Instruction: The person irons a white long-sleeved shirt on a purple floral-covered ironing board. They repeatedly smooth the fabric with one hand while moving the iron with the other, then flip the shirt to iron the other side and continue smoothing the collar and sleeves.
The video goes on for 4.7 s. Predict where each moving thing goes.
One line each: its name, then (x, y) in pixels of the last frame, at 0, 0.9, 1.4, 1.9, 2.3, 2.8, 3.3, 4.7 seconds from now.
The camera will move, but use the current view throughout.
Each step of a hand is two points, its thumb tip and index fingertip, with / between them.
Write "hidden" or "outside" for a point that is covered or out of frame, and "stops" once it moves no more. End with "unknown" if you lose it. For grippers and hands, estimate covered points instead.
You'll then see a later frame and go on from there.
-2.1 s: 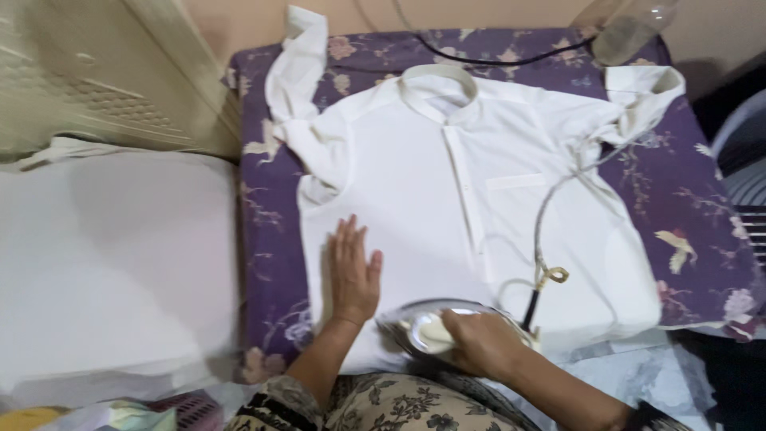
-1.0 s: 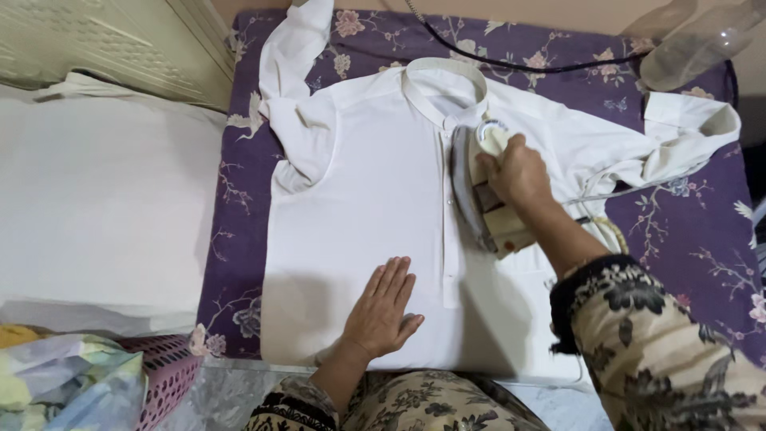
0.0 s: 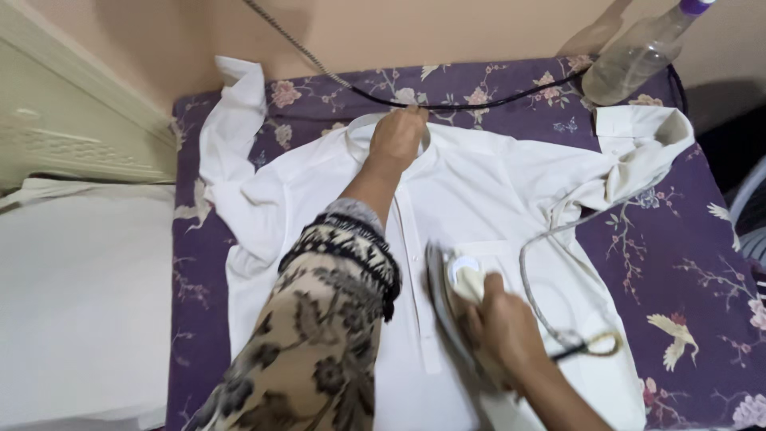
cream and grey clothes iron: (472, 316) (474, 294) (510, 318) (529, 213) (521, 222) (488, 180) (497, 240) (480, 209)
white long-sleeved shirt: (413, 269) (425, 265) (432, 270) (415, 258) (408, 263) (405, 255) (411, 261) (417, 259)
left hand: (410, 126)/(421, 116) (471, 122)/(480, 123) (494, 137)/(499, 134) (455, 79)/(443, 93) (394, 91)/(418, 123) (384, 97)/(402, 116) (414, 167)/(423, 158) (399, 165)/(406, 166)
right hand: (468, 302)/(488, 290) (459, 265)/(482, 261) (496, 299)/(520, 283) (526, 167)/(544, 186) (519, 174)/(536, 195) (479, 129)/(500, 148) (479, 200)/(504, 204) (461, 168)/(490, 184)

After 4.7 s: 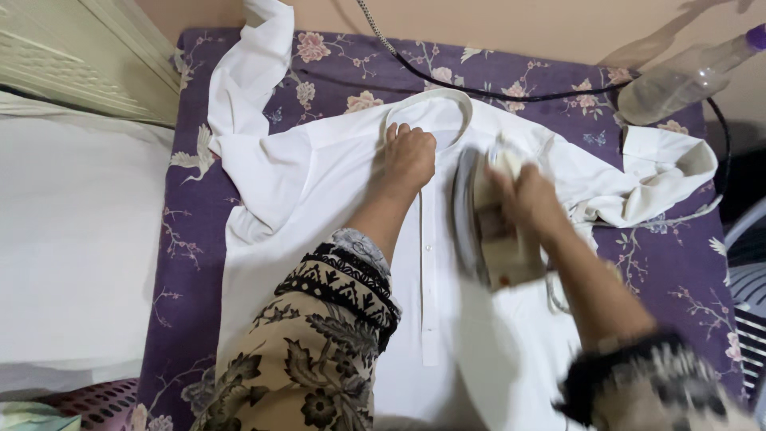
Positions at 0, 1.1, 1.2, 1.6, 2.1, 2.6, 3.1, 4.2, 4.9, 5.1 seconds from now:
cream and grey clothes iron: (498, 215) (486, 243) (481, 234) (483, 220) (488, 380) (533, 340) (559, 328) (612, 309) (607, 410) (589, 370)
white long-sleeved shirt: (416, 251) (417, 266) (417, 266) (417, 266) (417, 266) (417, 266) (417, 266) (417, 275) (413, 264) (413, 264)
left hand: (419, 153)/(425, 154) (412, 211)/(422, 193) (405, 216)/(423, 193) (403, 217)/(422, 194) (407, 226)/(419, 208) (445, 316)/(458, 289) (460, 298)/(466, 287) (603, 218)/(614, 213) (453, 352)/(449, 298) (449, 349)/(448, 294)
right hand: (488, 170)/(513, 192) (466, 205)/(501, 218) (467, 197)/(499, 212) (469, 177)/(502, 191) (492, 377)/(510, 373) (522, 333)/(555, 339) (551, 314)/(574, 309) (586, 299)/(610, 283) (596, 405)/(616, 387) (580, 362)/(603, 344)

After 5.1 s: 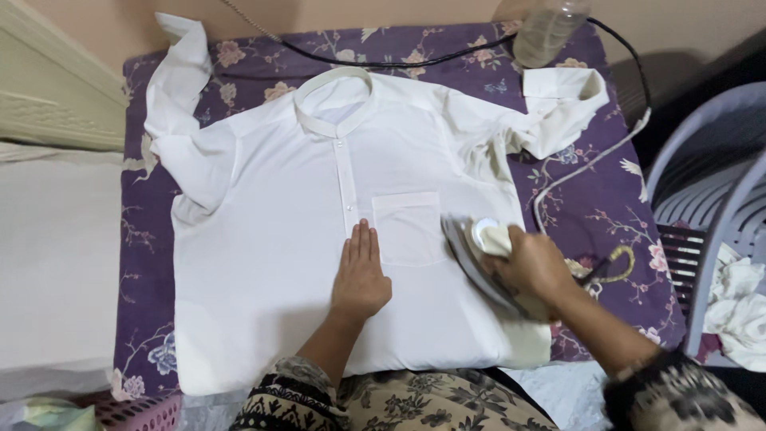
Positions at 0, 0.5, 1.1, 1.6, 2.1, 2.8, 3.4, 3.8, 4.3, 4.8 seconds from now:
cream and grey clothes iron: (498, 266) (432, 141) (440, 230) (409, 240) (512, 312) (533, 196) (586, 195) (634, 245) (656, 228) (656, 228)
left hand: (377, 276)/(368, 229) (367, 273)/(361, 226) (360, 268)/(355, 230) (365, 270)/(346, 226) (415, 283)/(416, 238) (425, 269)/(427, 229) (444, 268)/(451, 226) (449, 275)/(459, 232) (416, 295)/(427, 252) (350, 288)/(345, 242)
right hand: (486, 259)/(508, 242) (411, 129)/(433, 116) (417, 211)/(443, 204) (394, 229)/(416, 212) (497, 318)/(519, 298) (528, 197)/(542, 179) (599, 206)/(619, 193) (641, 270)/(685, 250) (710, 313)/(736, 272) (514, 283)/(499, 252)

